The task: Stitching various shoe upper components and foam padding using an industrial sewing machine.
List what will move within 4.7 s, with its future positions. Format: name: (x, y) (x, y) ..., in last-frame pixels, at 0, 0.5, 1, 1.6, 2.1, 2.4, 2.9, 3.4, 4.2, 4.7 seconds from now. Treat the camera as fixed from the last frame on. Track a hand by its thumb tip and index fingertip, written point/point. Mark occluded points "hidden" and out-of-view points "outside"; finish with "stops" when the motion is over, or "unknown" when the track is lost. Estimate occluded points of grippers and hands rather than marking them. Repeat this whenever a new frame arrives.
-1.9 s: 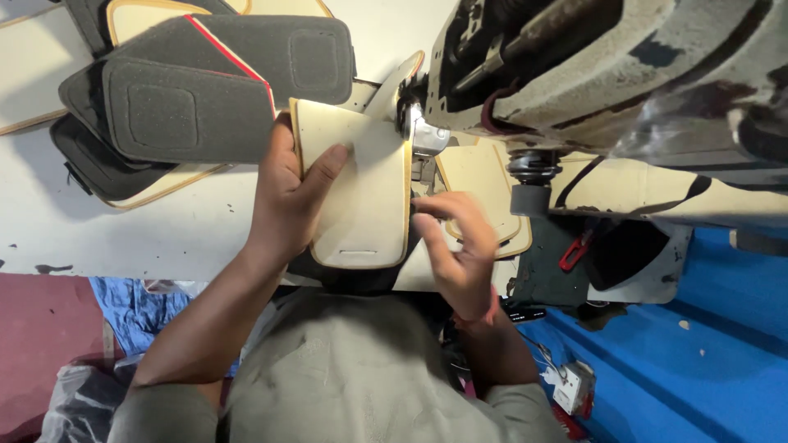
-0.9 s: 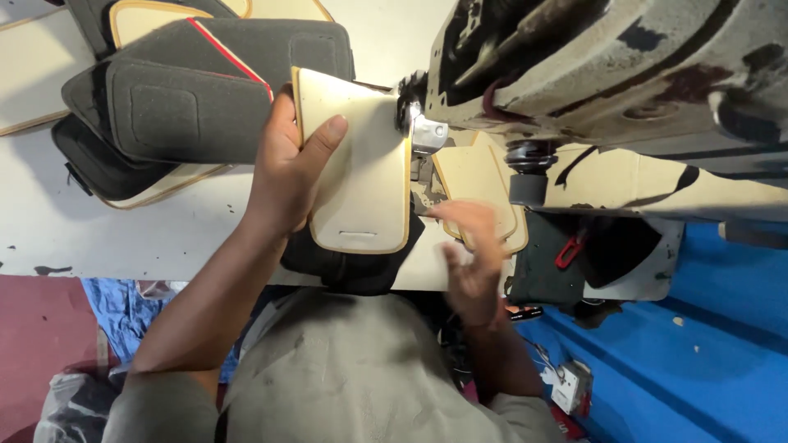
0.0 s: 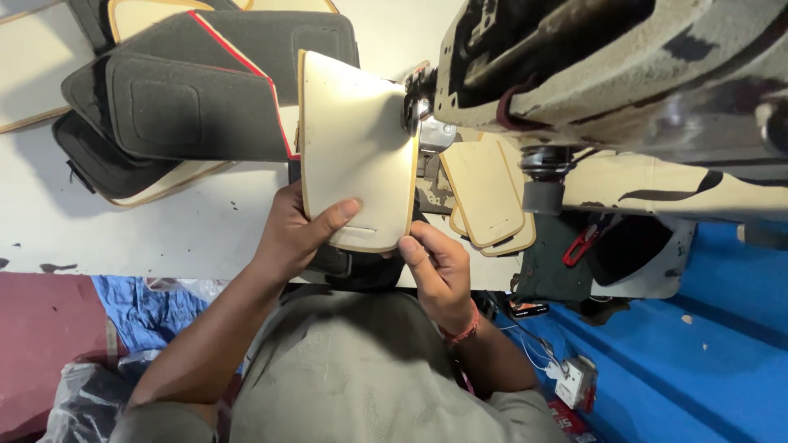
cream foam-backed panel with tan edging: (358, 155) (358, 122) (356, 81) (322, 61) (314, 125) (321, 134) (319, 115) (323, 104) (331, 156) (332, 139)
left hand: (352, 205)/(357, 184) (351, 171)/(356, 134) (352, 128)/(362, 85) (346, 107)/(347, 74) (344, 168)/(346, 148) (362, 163)/(358, 144) (364, 135)/(359, 116) (343, 120)/(360, 120) (350, 178)/(394, 186) (336, 181)/(384, 176)
right hand: (406, 242)/(389, 234) (410, 211)/(388, 214) (413, 171)/(388, 177) (369, 216)/(375, 192) (352, 253)/(348, 224) (349, 260)/(344, 233) (348, 255)/(346, 232) (349, 256)/(354, 240) (356, 267)/(359, 215) (445, 252)/(439, 239)

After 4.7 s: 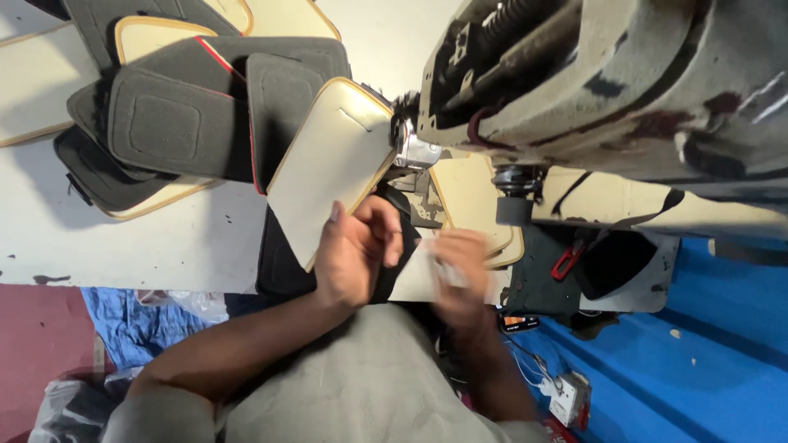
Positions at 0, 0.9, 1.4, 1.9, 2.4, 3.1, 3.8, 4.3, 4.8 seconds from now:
cream foam-backed panel with tan edging: (330, 162) (274, 99) (284, 103) (274, 105) (268, 150) (266, 159) stops
grey shoe panel with red edge: (278, 108) (254, 31) (267, 29) (258, 30) (247, 66) stops
small metal bobbin cover plate: (422, 151) (422, 151) (429, 115) (442, 122) (465, 111) (470, 121) (473, 128) (470, 190) (470, 190)
small metal bobbin: hidden hidden hidden hidden (423, 126) (423, 126) hidden hidden (432, 246)
left hand: (333, 202)/(378, 196) (281, 122)/(279, 96) (292, 124)/(293, 89) (284, 132)/(284, 100) (292, 189)/(295, 168) (376, 202)/(370, 190) (423, 145)/(429, 106) (393, 142)/(390, 146) (422, 254)/(425, 237)
right hand: (438, 269)/(432, 256) (588, 163)/(610, 136) (458, 95)/(459, 98) (471, 114)/(465, 104) (468, 121)/(468, 106) (473, 91)/(461, 95) (495, 139)/(480, 142) (653, 203)/(658, 202) (694, 166)/(700, 153)

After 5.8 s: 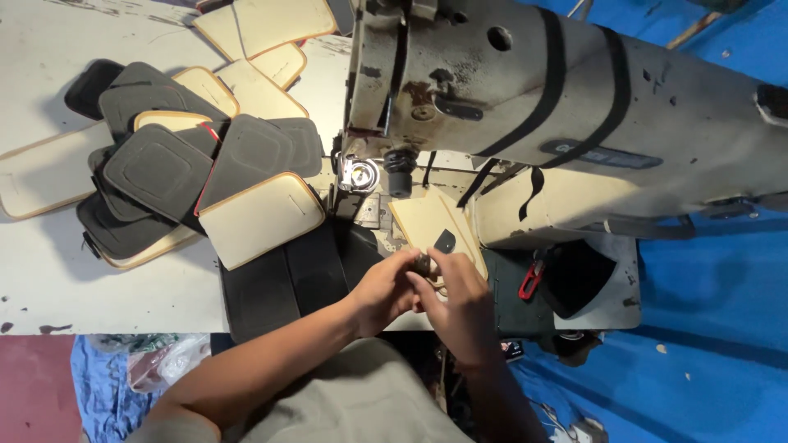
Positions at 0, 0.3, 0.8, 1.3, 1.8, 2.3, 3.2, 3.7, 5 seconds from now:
left hand: (414, 249)/(428, 264) (420, 265)/(428, 276) (353, 303)/(368, 299) (351, 318)/(377, 294) (373, 328)/(378, 322) (357, 359)/(375, 354) (413, 355)/(420, 351) (372, 347)/(377, 339) (350, 347)/(342, 338)
right hand: (410, 281)/(429, 249) (515, 276)/(520, 269) (597, 213)/(607, 203) (583, 225)/(591, 211) (587, 234)/(599, 221) (644, 226)/(636, 215) (610, 220)/(628, 192) (601, 196)/(618, 171) (594, 223)/(615, 207)

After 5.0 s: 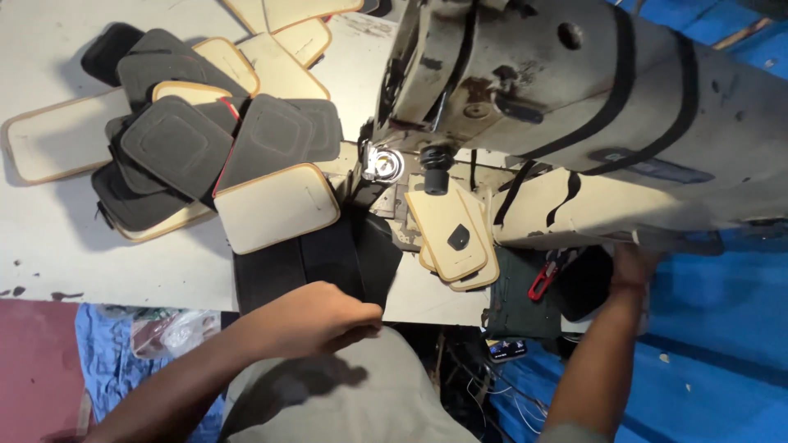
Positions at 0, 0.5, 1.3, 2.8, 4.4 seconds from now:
left hand: (370, 337)/(362, 328) (352, 340)/(349, 334) (392, 264)/(391, 276) (332, 289)/(340, 293) (403, 270)/(383, 260)
right hand: (617, 227)/(640, 212) (521, 270)/(534, 278) (428, 289)/(429, 285) (393, 192)/(391, 180) (379, 280)/(394, 242)

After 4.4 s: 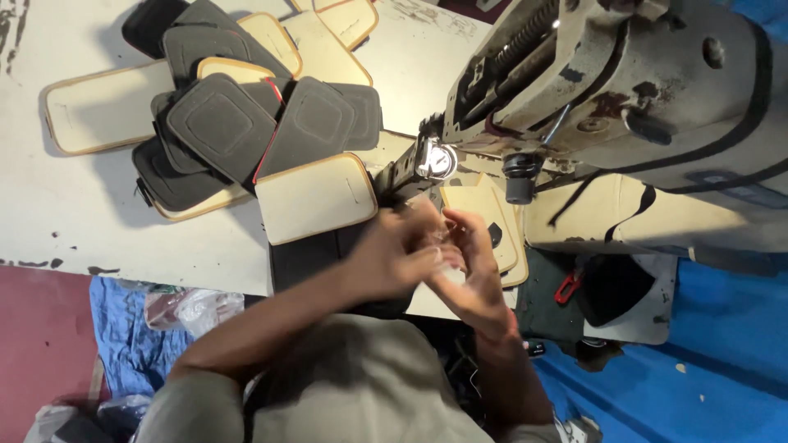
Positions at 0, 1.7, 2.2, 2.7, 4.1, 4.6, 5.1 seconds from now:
left hand: (452, 255)/(431, 243) (412, 190)/(402, 188) (404, 200)/(396, 196) (401, 222)/(410, 199) (245, 286)/(239, 277) (272, 360)/(271, 347) unknown

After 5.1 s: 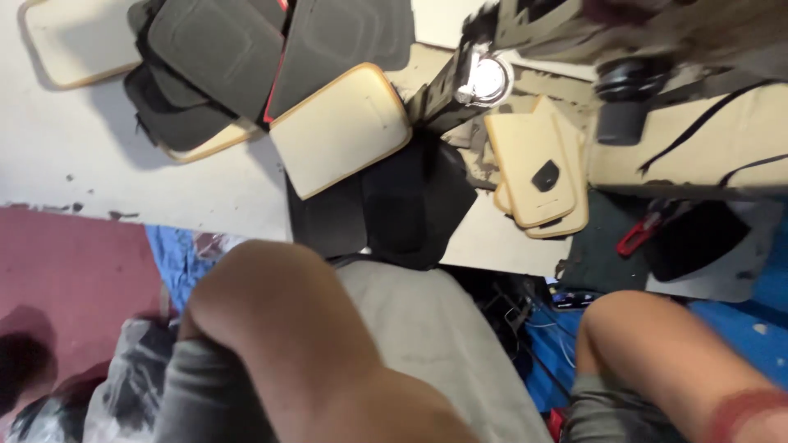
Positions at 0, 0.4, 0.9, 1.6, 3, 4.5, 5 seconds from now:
cream foam-backed panel with tan edging: (340, 129) (340, 129) (350, 135) (379, 159) (369, 167) (394, 47) (391, 97)
grey shoe panel with red edge: (330, 43) (330, 43) (330, 43) (300, 57) (306, 52) hidden (289, 12)
small metal bobbin cover plate: (545, 176) (557, 194) (568, 161) (510, 87) (505, 77) stops
right hand: (655, 285)/(678, 281) (549, 215)/(563, 187) (581, 166)/(577, 159) (530, 68)/(531, 90) (511, 60)/(525, 27) (498, 98)/(502, 81) (511, 86)/(505, 79)

